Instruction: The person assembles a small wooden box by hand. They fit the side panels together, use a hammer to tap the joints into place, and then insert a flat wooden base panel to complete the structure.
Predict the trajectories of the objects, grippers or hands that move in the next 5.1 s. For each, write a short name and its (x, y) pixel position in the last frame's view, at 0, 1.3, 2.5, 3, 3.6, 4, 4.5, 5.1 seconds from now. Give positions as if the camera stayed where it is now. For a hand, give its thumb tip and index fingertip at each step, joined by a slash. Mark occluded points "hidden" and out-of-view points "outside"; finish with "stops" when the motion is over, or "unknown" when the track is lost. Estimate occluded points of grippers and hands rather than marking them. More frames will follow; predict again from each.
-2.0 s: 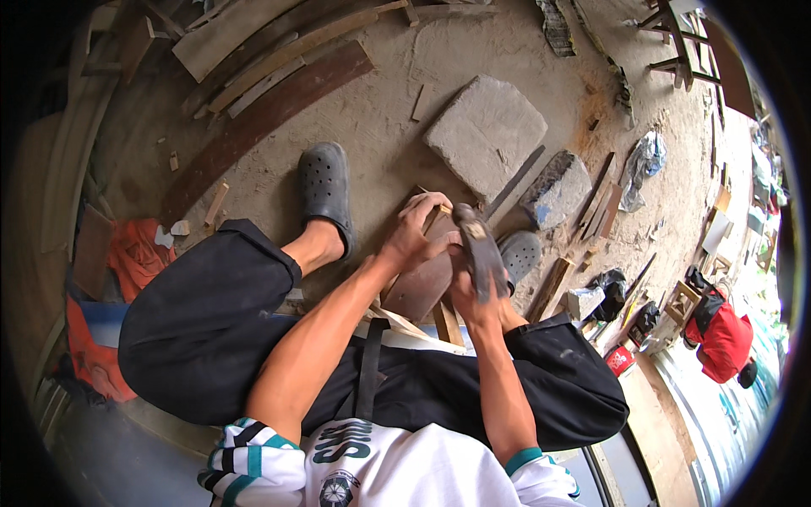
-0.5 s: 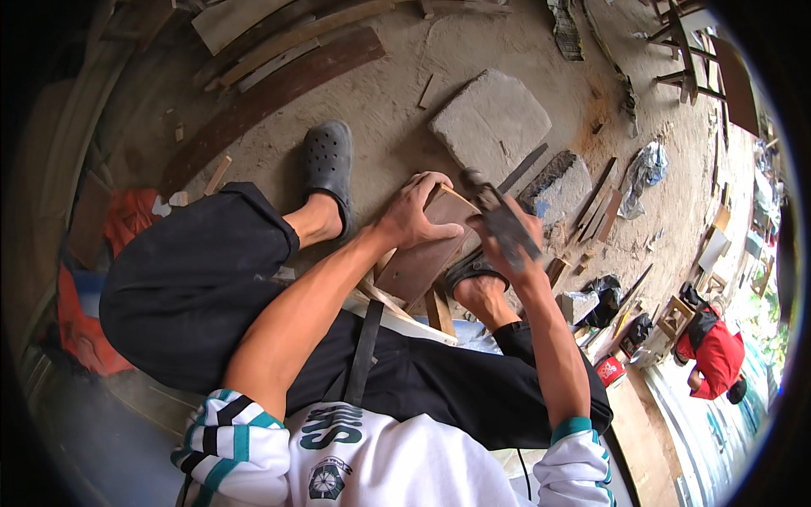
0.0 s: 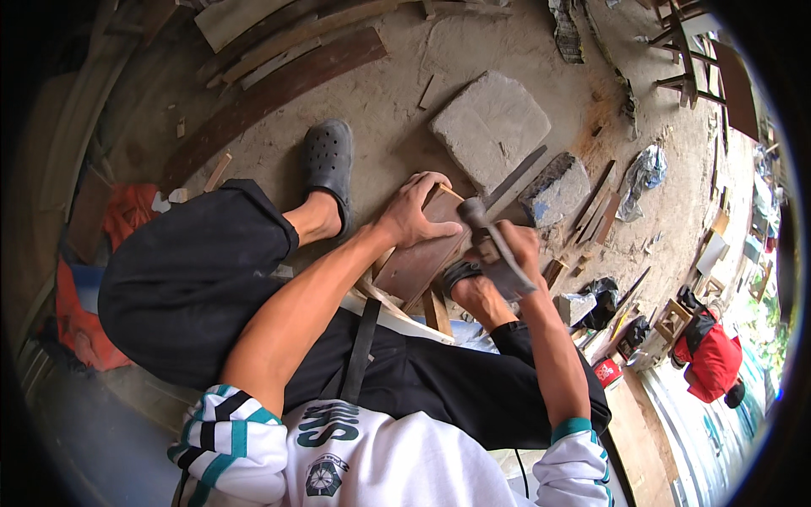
wooden box frame: (422, 248) (429, 238) (366, 201) (381, 171) (376, 167) (370, 167) (383, 169) (381, 171)
claw hammer with wooden handle: (495, 250) (504, 233) (469, 228) (473, 234) (462, 232) (437, 221) (438, 214) (447, 210)
left hand: (454, 229)/(447, 181) (462, 217)/(445, 170) (334, 169)/(360, 165) (293, 166)/(303, 175) (294, 144)/(298, 150) (331, 179)/(311, 188) (332, 172)/(324, 202) (337, 178)/(337, 224)
right hand: (469, 239)/(484, 231) (485, 219)/(492, 205) (450, 214)/(450, 220) (459, 218)/(456, 225) (449, 222)/(447, 230) (419, 217)/(424, 214) (420, 213)/(427, 209) (432, 213)/(440, 207)

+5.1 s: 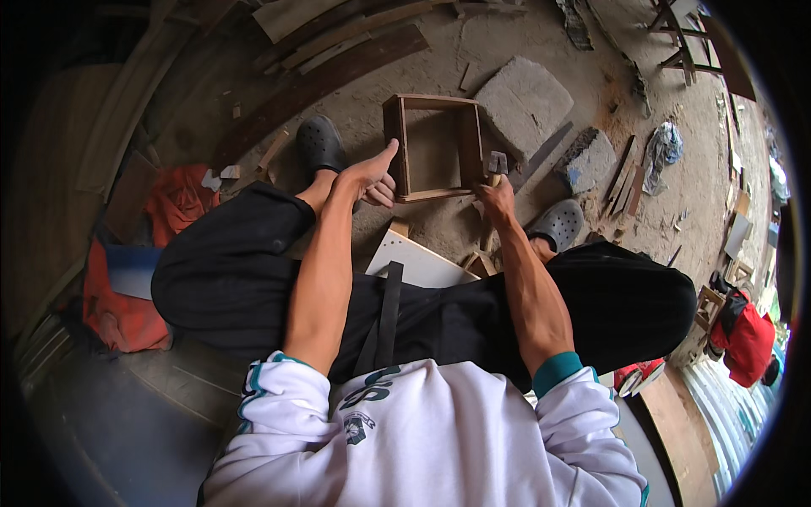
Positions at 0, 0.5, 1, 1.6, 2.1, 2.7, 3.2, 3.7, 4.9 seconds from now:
wooden box frame: (433, 147) (443, 128) (445, 123) (452, 145) (456, 168) (465, 173) (469, 173) (468, 173) (480, 138)
claw hammer with wooden handle: (494, 184) (495, 185) (495, 185) (493, 199) (500, 207) (534, 188) (516, 136) (516, 136) (544, 183)
left hand: (399, 139)/(394, 191) (370, 106)/(383, 130) (420, 133)/(428, 132) (435, 136)/(437, 116) (454, 115)/(438, 102) (462, 121)/(446, 113) (464, 122)/(447, 113) (464, 124)/(446, 114) (447, 132)/(455, 141)
right hand: (481, 186)/(488, 181) (480, 184)/(482, 177) (476, 184)/(477, 180) (476, 204)/(472, 192) (484, 213)/(480, 213) (513, 179)/(516, 189) (493, 138)/(499, 124) (497, 137)/(502, 124) (531, 177)/(522, 176)

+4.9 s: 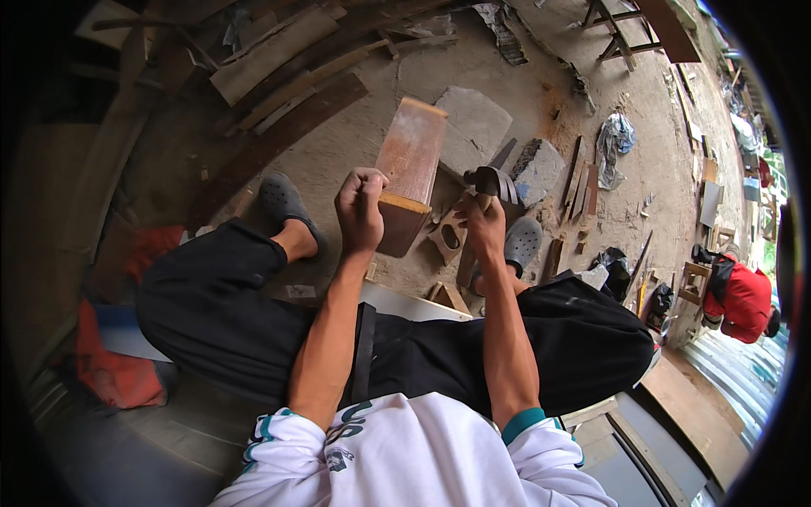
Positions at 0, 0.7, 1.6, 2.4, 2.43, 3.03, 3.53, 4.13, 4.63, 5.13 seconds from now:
wooden box frame: (408, 175) (398, 176) (389, 193) (386, 194) (385, 194) (386, 191) (386, 192) (378, 197) (400, 163) (460, 169)
claw hammer with wooden handle: (484, 203) (509, 199) (461, 223) (457, 217) (457, 217) (456, 215) (453, 216) (443, 225) (475, 217) (566, 210)
left hand: (372, 177)/(382, 184) (297, 158)/(314, 157) (351, 207)/(330, 197) (358, 237)/(337, 203) (357, 237)/(337, 203) (357, 225)/(335, 200) (359, 213)/(340, 210) (343, 199)/(330, 199) (347, 173)/(341, 152) (386, 164)/(395, 125)
right hand: (470, 200)/(462, 201) (497, 178)/(494, 181) (444, 211)/(448, 210) (437, 211)/(444, 210) (437, 211)/(444, 210) (436, 209)/(439, 209) (435, 212)/(438, 211) (427, 224)/(437, 222) (459, 204)/(463, 212) (554, 203)/(549, 197)

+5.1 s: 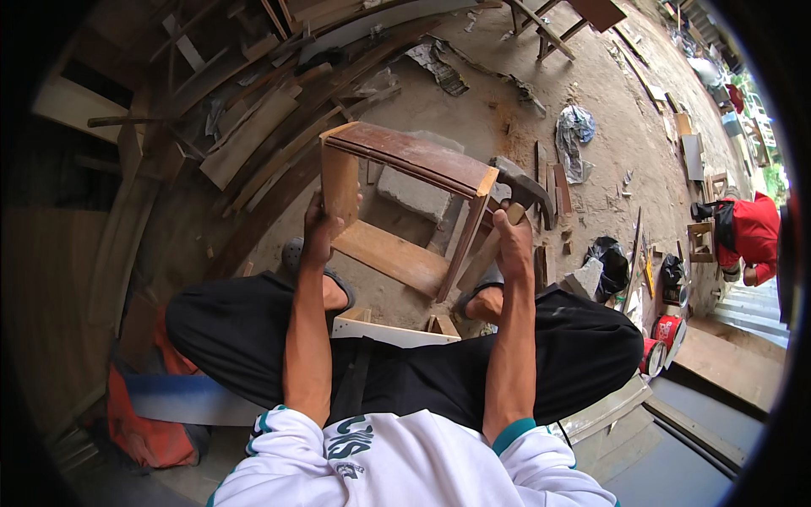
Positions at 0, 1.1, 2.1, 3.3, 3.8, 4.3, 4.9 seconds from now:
wooden box frame: (403, 205) (471, 222) (385, 245) (393, 256) stops
claw hammer with wooden handle: (513, 213) (557, 241) (452, 226) (427, 217) (424, 221) (405, 207) (395, 211)
left hand: (341, 217)/(343, 183) (391, 184)/(418, 178) (389, 207)/(370, 224) (389, 215)/(381, 204) (390, 215)/(383, 204) (365, 219)/(373, 221) (366, 224)/(374, 232)
right hand: (496, 210)/(497, 207) (548, 242)/(540, 225) (436, 226)/(442, 238) (417, 215)/(417, 200) (417, 226)/(412, 202) (394, 217)/(395, 197) (384, 222)/(385, 208)

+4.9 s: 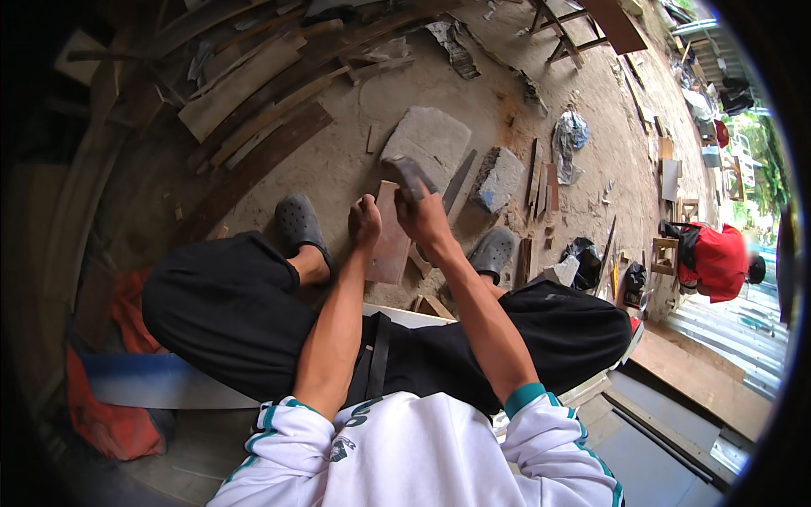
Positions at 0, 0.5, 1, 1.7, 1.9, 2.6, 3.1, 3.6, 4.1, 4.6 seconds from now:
claw hammer with wooden handle: (412, 188) (471, 229) (435, 258) (445, 239) (437, 236) (446, 235) (437, 228) (438, 246) stops
small metal nail: hidden hidden hidden hidden (430, 165) (426, 153) (403, 175) (413, 184) stops
left hand: (369, 196)/(372, 204) (386, 172)/(369, 179) (405, 185)/(395, 184) (426, 169)/(423, 165) (425, 164)/(426, 159) (428, 156)/(427, 153) (405, 173)/(403, 166) (414, 184)/(411, 178) stops
right hand: (399, 198)/(402, 183) (458, 232)/(465, 236) (430, 264)/(431, 270) (436, 242)/(437, 243) (430, 239)/(430, 241) (439, 236)/(438, 237) (433, 230)/(435, 231) (433, 250)/(439, 251) stops

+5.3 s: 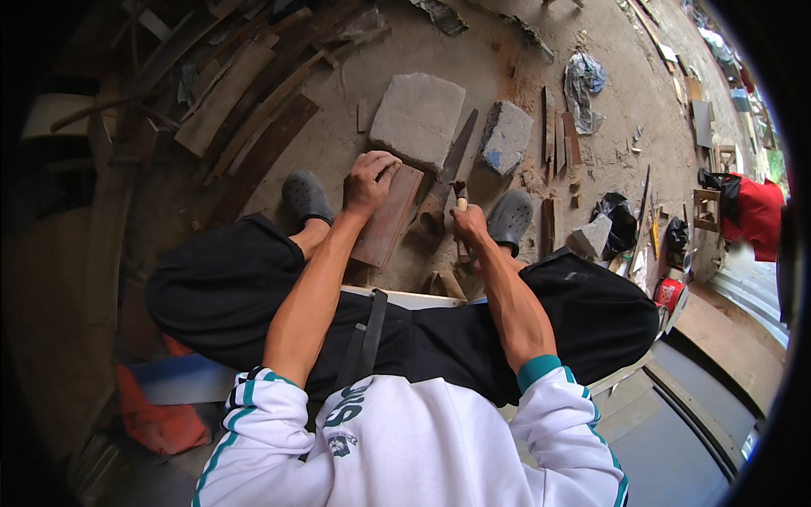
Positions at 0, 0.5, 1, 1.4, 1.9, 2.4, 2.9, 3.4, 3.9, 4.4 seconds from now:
claw hammer with wooden handle: (461, 207) (483, 146) (465, 176) (445, 176) (426, 179) (423, 182) (436, 171) (426, 182) stops
right hand: (452, 210)/(458, 215) (466, 147)/(473, 152) (451, 178)/(454, 183) (434, 181)/(434, 186) (413, 190)/(423, 179) (412, 194)/(425, 183) (420, 182)/(432, 174) (412, 194)/(423, 180) stops

